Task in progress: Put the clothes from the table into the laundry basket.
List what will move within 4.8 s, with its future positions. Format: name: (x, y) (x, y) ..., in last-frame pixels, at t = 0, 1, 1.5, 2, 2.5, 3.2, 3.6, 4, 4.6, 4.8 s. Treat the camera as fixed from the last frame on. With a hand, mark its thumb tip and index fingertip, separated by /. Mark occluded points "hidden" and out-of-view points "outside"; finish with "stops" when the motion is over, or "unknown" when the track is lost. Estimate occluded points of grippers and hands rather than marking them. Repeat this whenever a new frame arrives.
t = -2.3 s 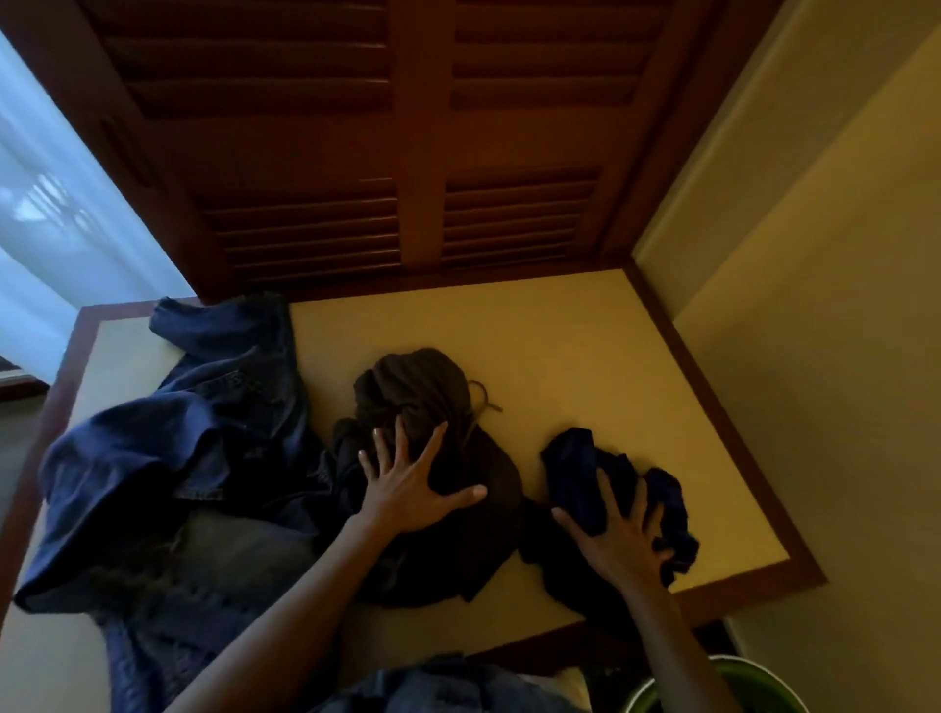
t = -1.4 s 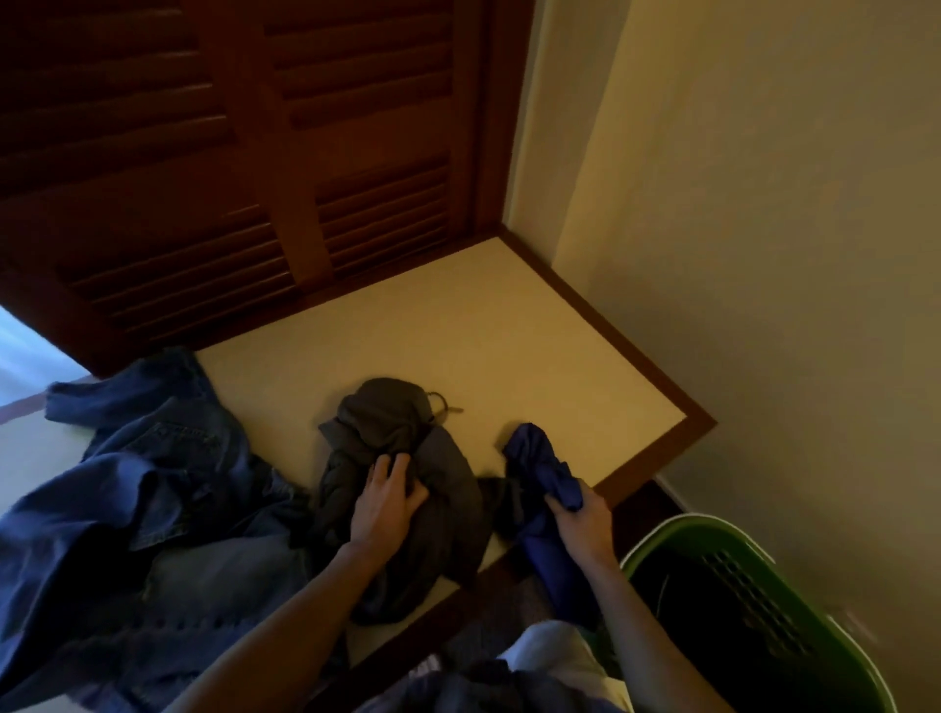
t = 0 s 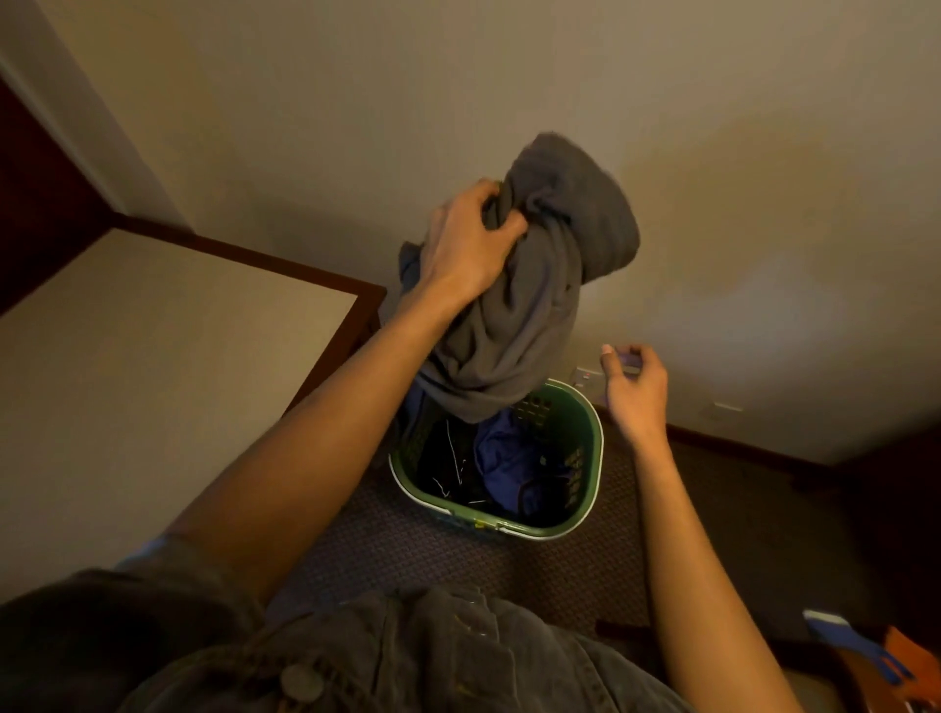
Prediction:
grey drawstring garment: (522, 287) (449, 445) stops
blue denim jeans: outside outside outside outside (2, 559) (55, 557) (89, 496) (81, 499) (112, 463) (114, 458)
left hand: (520, 213)/(510, 212) (138, 505)/(135, 492) outside outside outside outside outside outside outside outside
right hand: (607, 344)/(614, 347) (383, 429)/(389, 428) (129, 482)/(140, 476) outside outside outside/(54, 468) outside outside (30, 559)/outside (35, 547)/outside

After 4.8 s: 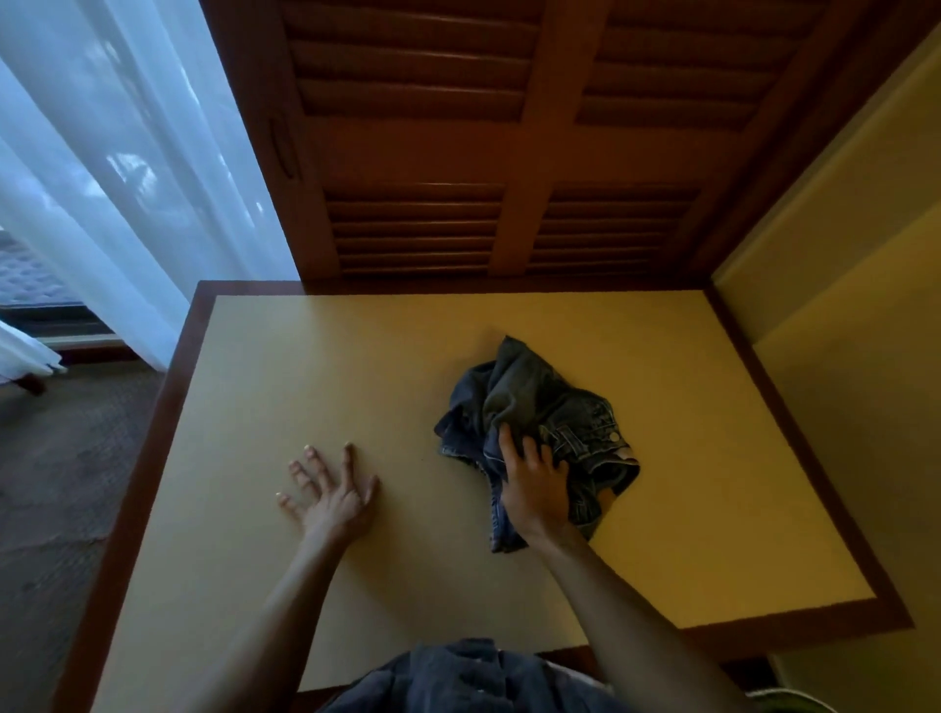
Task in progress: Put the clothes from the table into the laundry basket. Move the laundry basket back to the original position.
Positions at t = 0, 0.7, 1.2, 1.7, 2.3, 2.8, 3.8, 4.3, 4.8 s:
blue denim jeans: (537, 441) (730, 658) outside outside outside outside outside outside outside
left hand: (377, 477)/(344, 446) (627, 586)/(629, 541) outside/(784, 645) outside/(803, 707) outside outside outside outside outside
right hand: (502, 513)/(509, 448) outside/(844, 692) outside outside outside outside outside outside outside

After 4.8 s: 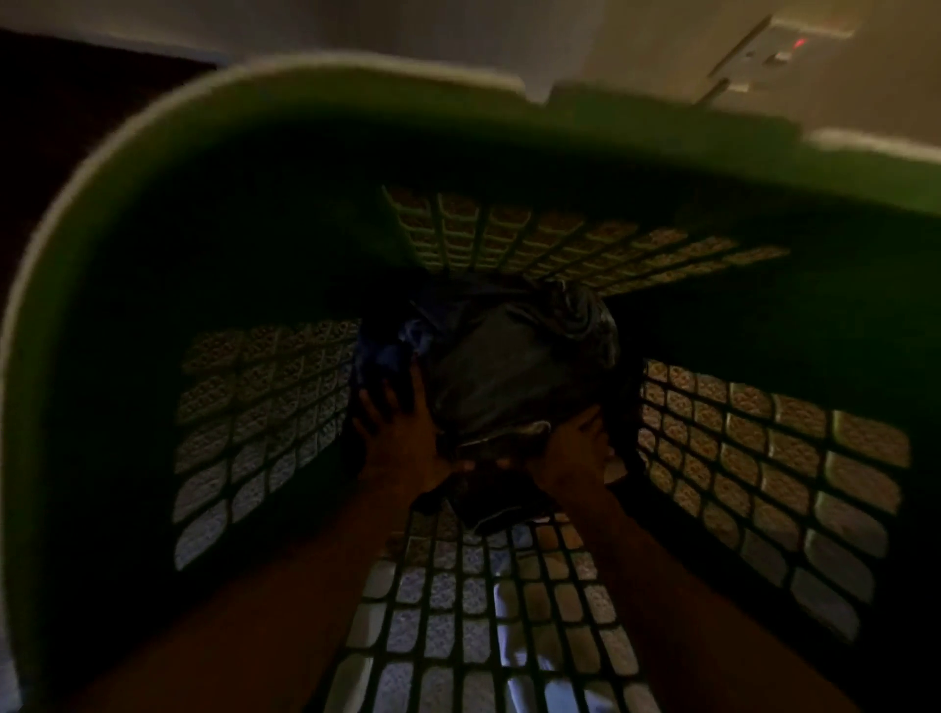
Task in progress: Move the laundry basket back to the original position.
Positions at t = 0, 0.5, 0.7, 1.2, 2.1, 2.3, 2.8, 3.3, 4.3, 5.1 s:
blue denim jeans: (507, 385) (503, 407) (500, 393) (521, 419) (521, 419) (521, 419) (521, 419) (521, 419) (573, 473) hidden
green laundry basket with white handles: (493, 412) (493, 412) (493, 412) (493, 412) (611, 592) outside hidden hidden hidden hidden
left hand: (479, 456)/(408, 362) (474, 313)/(425, 272) (489, 325)/(446, 283) (390, 392)/(369, 360) unknown
right hand: (498, 448)/(602, 406) (511, 353)/(560, 284) (482, 365)/(550, 298) (601, 514)/(620, 458) unknown

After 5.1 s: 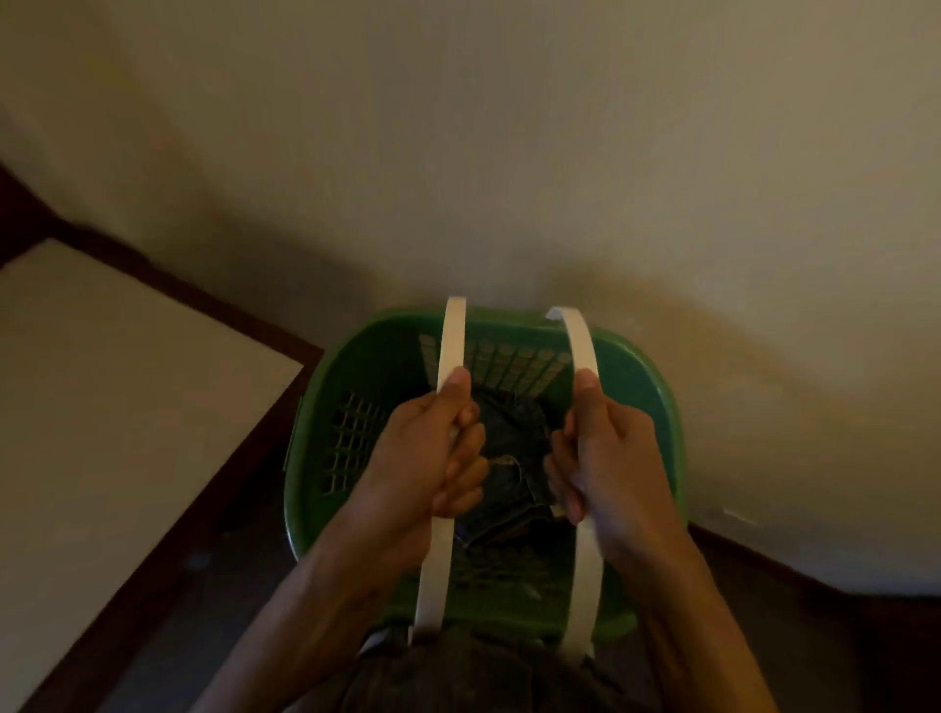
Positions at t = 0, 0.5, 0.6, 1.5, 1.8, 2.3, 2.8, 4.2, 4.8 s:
blue denim jeans: (507, 468) (450, 511) (427, 535) outside outside outside hidden hidden hidden
green laundry basket with white handles: (488, 473) (433, 568) (395, 617) hidden hidden hidden hidden hidden hidden
left hand: (463, 372)/(473, 427) (345, 517)/(388, 563) (293, 582)/(339, 630) unknown
right hand: (584, 376)/(562, 445) (454, 429)/(476, 502) (408, 467)/(439, 542) unknown

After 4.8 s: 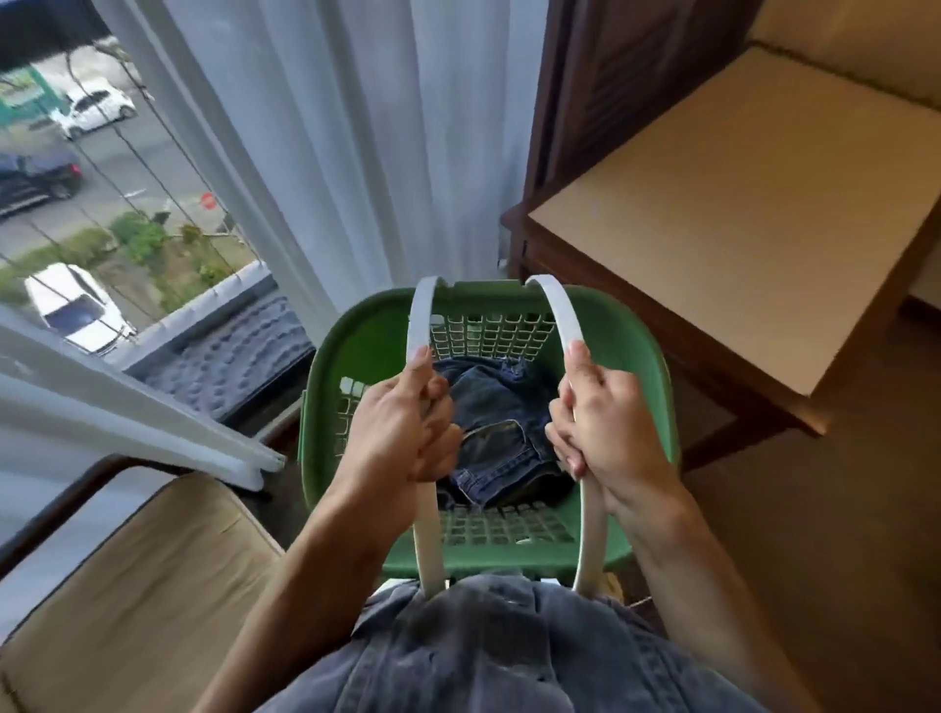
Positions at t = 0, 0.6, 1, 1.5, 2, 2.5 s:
blue denim jeans: (497, 434) (585, 415) (570, 411) (565, 427) (553, 419) (553, 419)
green laundry basket with white handles: (490, 431) (619, 376) (587, 343) (575, 372) (568, 381) (556, 412)
left hand: (429, 345)/(437, 396) (589, 295)/(580, 327) (593, 252)/(573, 273) (574, 317)/(557, 329) (547, 319)/(535, 333) (510, 344)/(499, 339)
right hand: (576, 343)/(567, 407) (738, 342)/(698, 383) (700, 332)/(679, 361) (645, 389)/(633, 399) (663, 412)/(655, 426) (636, 474)/(651, 473)

